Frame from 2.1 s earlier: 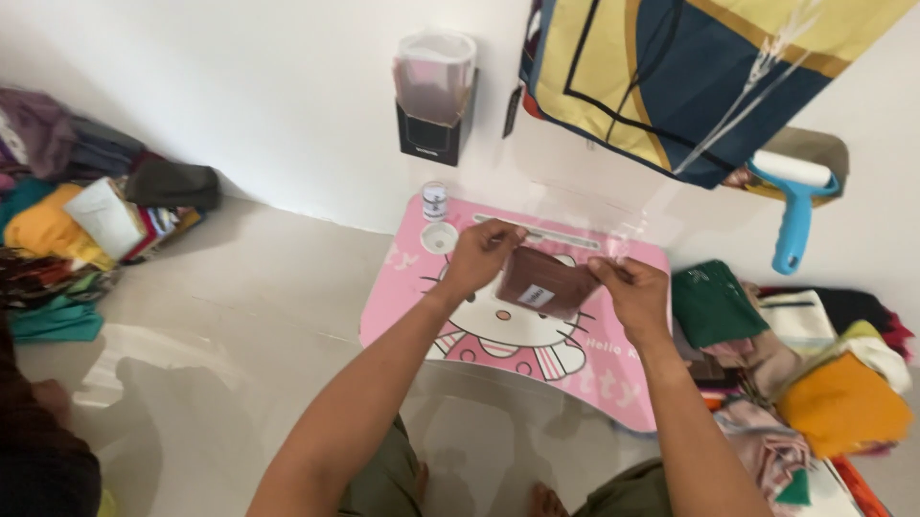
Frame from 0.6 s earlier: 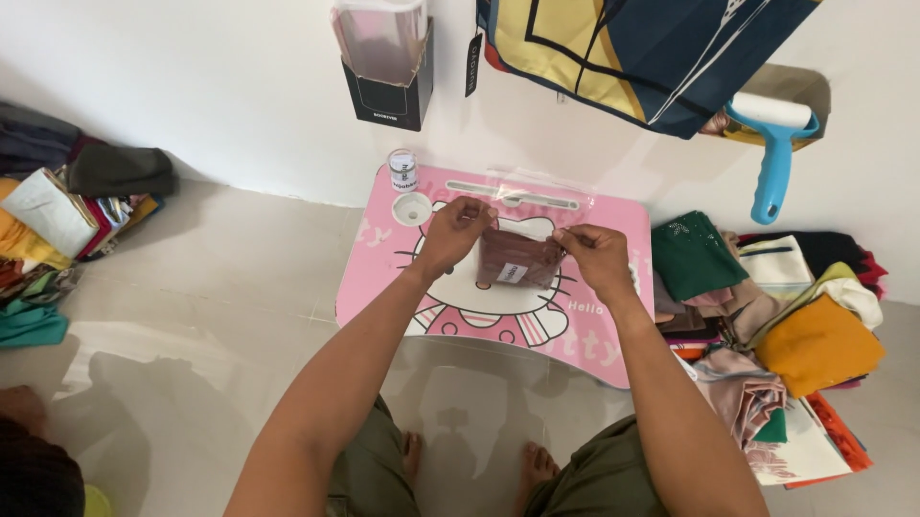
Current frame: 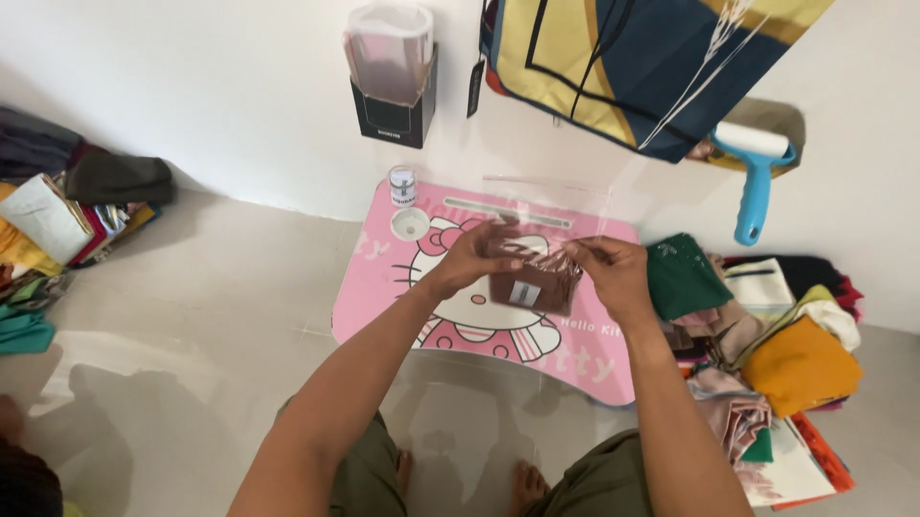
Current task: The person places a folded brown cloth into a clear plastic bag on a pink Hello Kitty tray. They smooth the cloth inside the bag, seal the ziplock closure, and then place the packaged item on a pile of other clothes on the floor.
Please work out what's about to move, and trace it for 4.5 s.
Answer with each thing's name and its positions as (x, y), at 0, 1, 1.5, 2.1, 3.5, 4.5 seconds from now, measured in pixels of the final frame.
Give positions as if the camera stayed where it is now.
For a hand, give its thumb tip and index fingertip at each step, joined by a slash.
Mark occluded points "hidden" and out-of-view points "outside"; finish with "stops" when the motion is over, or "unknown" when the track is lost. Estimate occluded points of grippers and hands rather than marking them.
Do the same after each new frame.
brown cloth in clear plastic bag: (532, 277) (532, 256) (527, 256) (530, 236) (513, 256) (514, 267)
left hand: (528, 267)/(520, 227) (530, 212)/(530, 207) (533, 222)/(522, 205) (540, 227)/(520, 230) (518, 225)/(510, 231) (505, 231)/(508, 218)
right hand: (565, 244)/(567, 242) (577, 206)/(570, 229) (577, 206)/(573, 243) (555, 222)/(563, 235) (545, 229)/(545, 228) (549, 239)/(551, 242)

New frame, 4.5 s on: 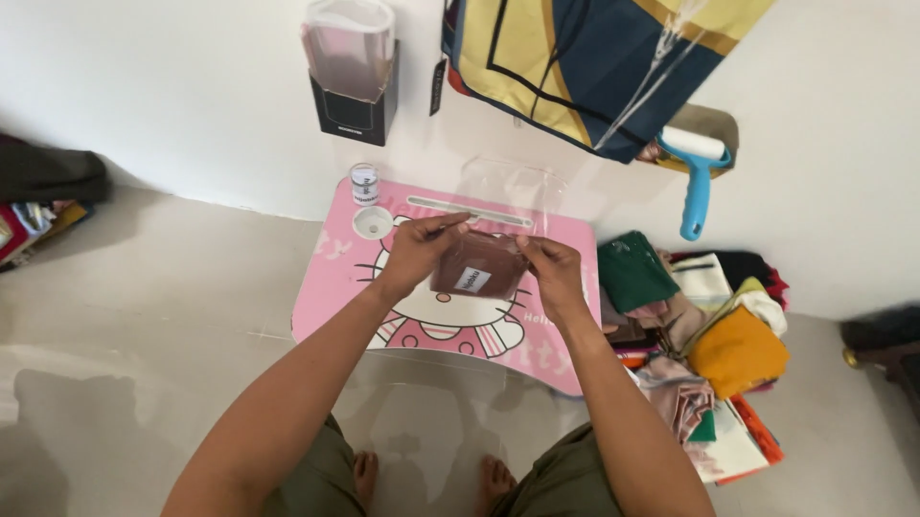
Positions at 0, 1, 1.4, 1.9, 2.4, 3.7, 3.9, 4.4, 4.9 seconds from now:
brown cloth in clear plastic bag: (480, 263) (476, 263) (484, 265) (495, 268) (485, 269) (483, 264) (480, 267) (479, 263) (475, 301)
left hand: (471, 228)/(474, 215) (461, 225)/(460, 220) (463, 217)/(465, 219) (468, 218)/(468, 209) (468, 225)/(465, 220) (455, 230)/(458, 227) (454, 229)/(456, 224) (451, 223)/(451, 220) (442, 277)/(441, 280)
right hand: (513, 236)/(515, 239) (514, 236)/(514, 241) (524, 231)/(523, 236) (532, 224)/(530, 228) (522, 234)/(521, 231) (524, 233)/(522, 237) (520, 237)/(525, 240) (524, 238)/(526, 237) (515, 288)/(517, 295)

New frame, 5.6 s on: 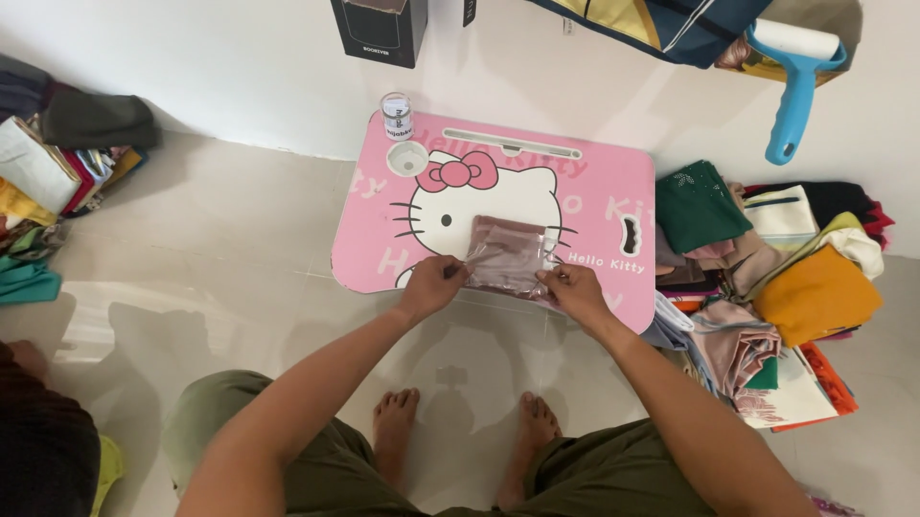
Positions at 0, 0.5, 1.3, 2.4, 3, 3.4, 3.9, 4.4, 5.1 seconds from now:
brown cloth in clear plastic bag: (507, 256) (509, 252) (508, 247) (490, 237) (479, 237) (505, 248) (509, 245) (503, 244) (499, 245)
left hand: (463, 273)/(465, 276) (461, 262)/(460, 270) (464, 256)/(459, 266) (461, 254)/(456, 260) (477, 245)/(467, 226) (524, 250)/(512, 217) (520, 249)/(512, 216) (513, 243)/(502, 210) (513, 244)/(498, 212)
right hand: (543, 273)/(546, 283) (542, 268)/(544, 278) (541, 268)/(548, 271) (478, 248)/(482, 213) (477, 250)/(482, 219) (483, 263)/(489, 225) (482, 262)/(488, 225) (484, 252)/(490, 217) (484, 252)/(493, 214)

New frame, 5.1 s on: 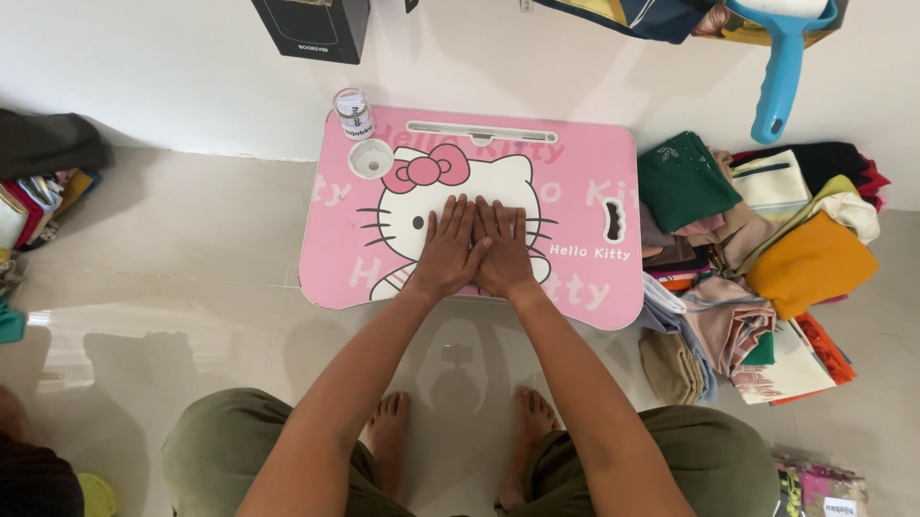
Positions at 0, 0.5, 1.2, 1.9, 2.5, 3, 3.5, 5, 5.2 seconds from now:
brown cloth in clear plastic bag: (479, 241) (475, 240) (468, 240) (478, 236) (520, 236) (528, 196) (500, 178) (479, 172) (488, 165)
left hand: (493, 240)/(475, 205) (491, 239)/(473, 204) (481, 233)/(460, 194) (439, 251)/(437, 246) (480, 202)/(483, 183) (511, 150)/(506, 137) (485, 142)/(481, 130) (438, 106)/(424, 168) (446, 119)/(431, 171)
right hand: (463, 251)/(469, 209) (462, 252)/(469, 209) (462, 250)/(471, 202) (518, 258)/(526, 255) (545, 163)/(557, 158) (589, 132)/(595, 114) (530, 130)/(534, 128) (534, 121)/(509, 163) (537, 131)/(511, 150)

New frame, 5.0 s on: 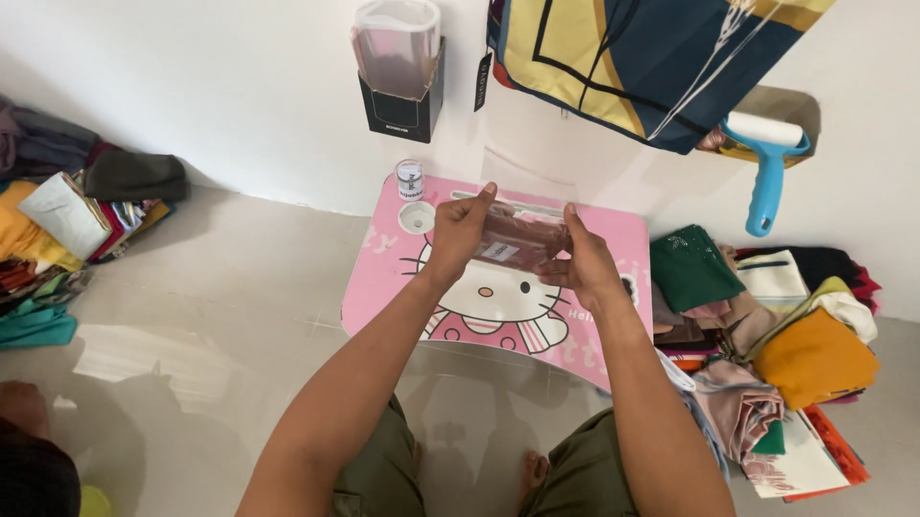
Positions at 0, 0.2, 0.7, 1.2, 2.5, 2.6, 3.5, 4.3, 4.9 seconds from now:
brown cloth in clear plastic bag: (519, 237) (529, 234) (547, 239) (543, 222) (573, 247) (560, 252) (538, 254) (585, 253) (631, 277)
left hand: (493, 183)/(477, 229) (497, 193)/(480, 232) (498, 196)/(511, 224) (518, 224)/(485, 195) (518, 224)/(490, 192) (508, 213)/(499, 207) (516, 202)/(513, 204) (544, 230)/(536, 224) (561, 253)/(562, 241)
right hand: (566, 202)/(542, 233) (568, 211)/(545, 223) (575, 222)/(561, 234) (569, 233)/(592, 197) (601, 211)/(583, 222) (598, 210)/(573, 224) (574, 205)/(562, 224) (594, 220)/(596, 213) (617, 228)/(624, 213)

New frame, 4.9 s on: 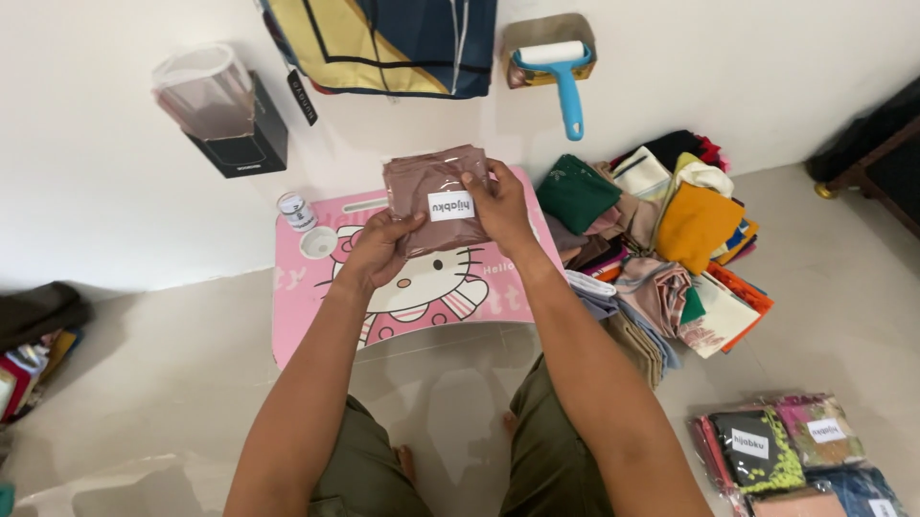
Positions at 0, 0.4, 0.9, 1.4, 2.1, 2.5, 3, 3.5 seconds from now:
brown cloth in clear plastic bag: (438, 200) (504, 200) (695, 271) (726, 324) (837, 399) (837, 399) hidden hidden
grey-purple cloth: (594, 303) (594, 303) (594, 303) (594, 303) (594, 303) (663, 251) (431, 264) (353, 293)
left hand: (427, 214)/(427, 204) (460, 208)/(457, 205) (617, 279)/(589, 243) (644, 342)/(629, 305) (531, 302)/(521, 271) (479, 309)/(467, 272) (429, 300)/(415, 269) (405, 273)/(402, 277)
right hand: (465, 174)/(469, 160) (496, 174)/(504, 155) (692, 271)/(700, 263) (737, 331)/(756, 335) (637, 317)/(636, 312) (623, 268)/(622, 259) (484, 218)/(487, 202) (393, 241)/(401, 246)

